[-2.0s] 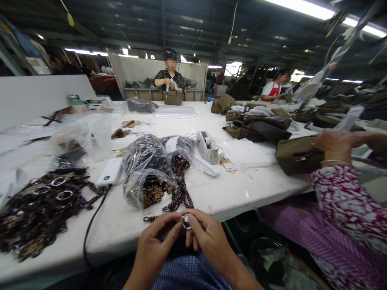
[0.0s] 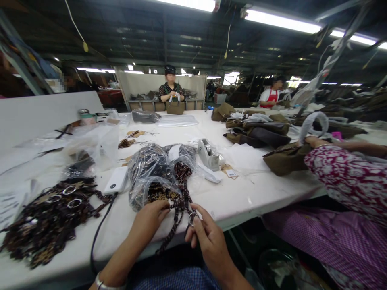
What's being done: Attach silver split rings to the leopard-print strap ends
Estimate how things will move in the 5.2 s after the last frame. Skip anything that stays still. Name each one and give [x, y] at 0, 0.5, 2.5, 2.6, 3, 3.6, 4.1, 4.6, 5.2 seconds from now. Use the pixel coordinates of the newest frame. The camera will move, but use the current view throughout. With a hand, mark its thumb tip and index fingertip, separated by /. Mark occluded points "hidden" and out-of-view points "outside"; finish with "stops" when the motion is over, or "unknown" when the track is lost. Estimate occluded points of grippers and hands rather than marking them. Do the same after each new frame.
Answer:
silver split ring with charm: [193, 218] [194, 206] hidden hidden hidden hidden hidden hidden hidden
leopard-print strap: hidden hidden hidden hidden hidden [199, 185] [203, 193] [200, 185] [200, 185]
left hand: [167, 209]/[171, 208] [171, 204]/[177, 201] unknown
right hand: [196, 217]/[191, 206] [198, 204]/[192, 197] [213, 232]/[209, 233] [215, 229]/[211, 227] [213, 212]/[208, 208] [206, 195]/[204, 188] [205, 195]/[200, 194] [208, 180]/[205, 173] [207, 181]/[205, 178]

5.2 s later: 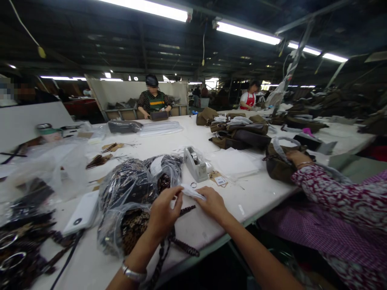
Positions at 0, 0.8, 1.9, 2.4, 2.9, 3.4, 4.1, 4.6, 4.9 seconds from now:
small white plastic ring bag: [192, 193] [194, 187] [194, 170] [195, 158] [158, 214] outside hidden hidden hidden
silver split ring: hidden hidden hidden hidden hidden hidden [196, 205] [199, 210] [194, 216]
left hand: [180, 195]/[182, 188] [195, 203]/[197, 190] [183, 202]/[193, 193] [190, 191]/[192, 187] unknown
right hand: [196, 197]/[194, 192] [195, 174]/[193, 177] [209, 139]/[204, 143] [209, 129]/[206, 135] [171, 221]/[163, 205] [267, 284]/[258, 281] [197, 206]/[197, 206] [198, 206]/[202, 211] [199, 212]/[199, 219]

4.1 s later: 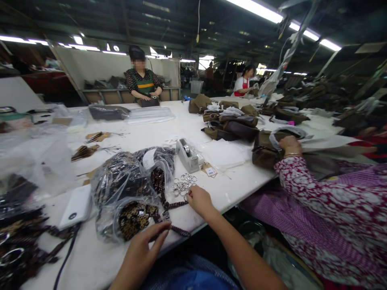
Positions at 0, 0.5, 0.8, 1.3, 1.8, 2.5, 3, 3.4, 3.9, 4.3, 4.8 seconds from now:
silver split ring: [188, 196] [191, 203] [187, 210] [184, 216] [183, 226] [184, 230] [178, 239] [172, 238] [177, 241] [180, 227] [178, 237]
dark tortoiseshell charm: hidden hidden hidden hidden hidden hidden hidden [166, 226] [171, 231] [162, 227] [175, 251]
left hand: [167, 234]/[171, 227] [183, 211]/[184, 203] [185, 209]/[186, 208] [181, 215]/[182, 213] [182, 224]/[184, 220] [142, 230]/[151, 218] [140, 217]/[149, 213] [165, 225]/[166, 217] [168, 233]/[171, 228] [158, 228]/[164, 224] [171, 236]/[174, 238]
right hand: [189, 197]/[188, 197] [191, 200]/[193, 203] [191, 207]/[191, 211] [193, 208]/[186, 214] [184, 221]/[185, 223] [183, 226]/[183, 229] [177, 234]/[177, 240] [172, 231]/[170, 237] [179, 234]/[177, 238] [180, 219]/[179, 225] [175, 228]/[178, 236]

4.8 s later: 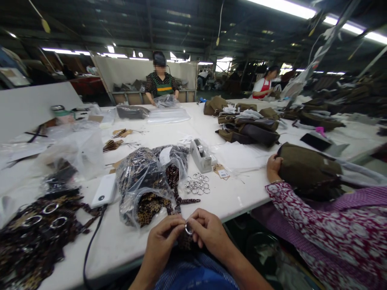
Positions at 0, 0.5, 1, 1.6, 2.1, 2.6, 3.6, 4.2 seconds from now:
silver split ring: [189, 228] [191, 232] [203, 229] [216, 213] [208, 205] [204, 212] hidden hidden
leopard-print strap: [190, 201] [190, 201] [190, 201] [195, 196] [201, 202] [195, 215] hidden hidden
leopard-print strap: [190, 226] [190, 226] [190, 226] [190, 226] [190, 226] [190, 226] [190, 226] [194, 200]
leopard-print strap: [165, 242] [165, 242] [165, 242] [165, 242] [165, 242] [165, 242] [165, 242] [184, 206]
left hand: [183, 226]/[186, 228] [188, 228]/[186, 229] [202, 222]/[203, 223] [201, 197]/[203, 198] [204, 204]/[206, 204] [203, 208]/[201, 206] [102, 203]/[101, 193] [186, 216]/[193, 214]
right hand: [187, 219]/[190, 227] [193, 224]/[190, 227] [206, 222]/[201, 214] [217, 207]/[214, 211] [209, 198]/[208, 204] [207, 205]/[204, 208] [197, 224]/[196, 219] [205, 206]/[204, 204]

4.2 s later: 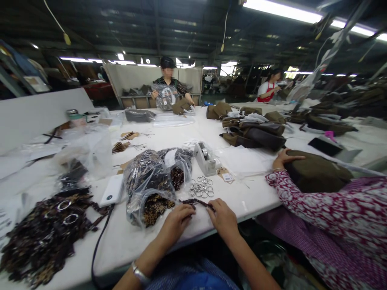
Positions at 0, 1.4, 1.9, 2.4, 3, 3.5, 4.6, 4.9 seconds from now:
leopard-print strap: [188, 208] [196, 219] stops
silver split ring: hidden [205, 195] [185, 221] [180, 242] [183, 235] [181, 238] [178, 248] [184, 237]
dark tortoiseshell charm: hidden [170, 200] [180, 219] [178, 236] [171, 237] [179, 245] [176, 252] [178, 248]
left hand: [190, 218]/[197, 217] [164, 201]/[168, 195] unknown
right hand: [209, 209]/[207, 207] [206, 196]/[204, 196] [186, 225]/[182, 225] [185, 241]/[182, 242] [186, 234]/[186, 238] [182, 236]/[184, 239] [181, 244]/[178, 245] [185, 235]/[186, 237]

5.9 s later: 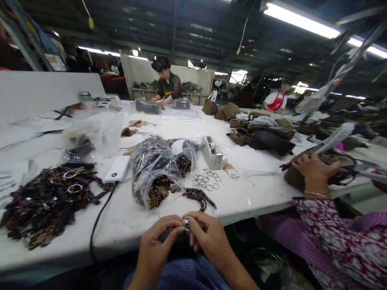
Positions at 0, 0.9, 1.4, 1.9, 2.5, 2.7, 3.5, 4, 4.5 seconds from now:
leopard-print strap: [201, 201] [201, 201] [201, 201] [201, 201] [196, 203] [196, 209] [194, 210] [197, 220] [13, 181]
silver split ring: [186, 223] [201, 232] [208, 247] [204, 254] [207, 216] [204, 211] [198, 219] [188, 209] [17, 158]
left hand: [182, 228]/[183, 232] [200, 229]/[198, 234] [210, 235]/[201, 239] [200, 231]/[200, 227] [189, 207]/[191, 201] [192, 206]/[196, 206] [198, 220]/[196, 215] [184, 209]/[183, 204] [12, 148]/[0, 141]
right hand: [188, 218]/[182, 222] [205, 231]/[196, 223] [211, 240]/[199, 232] [210, 251]/[203, 227] [210, 213]/[204, 213] [208, 207]/[203, 208] [202, 220]/[197, 218] [210, 220]/[205, 207] [214, 213]/[211, 206]

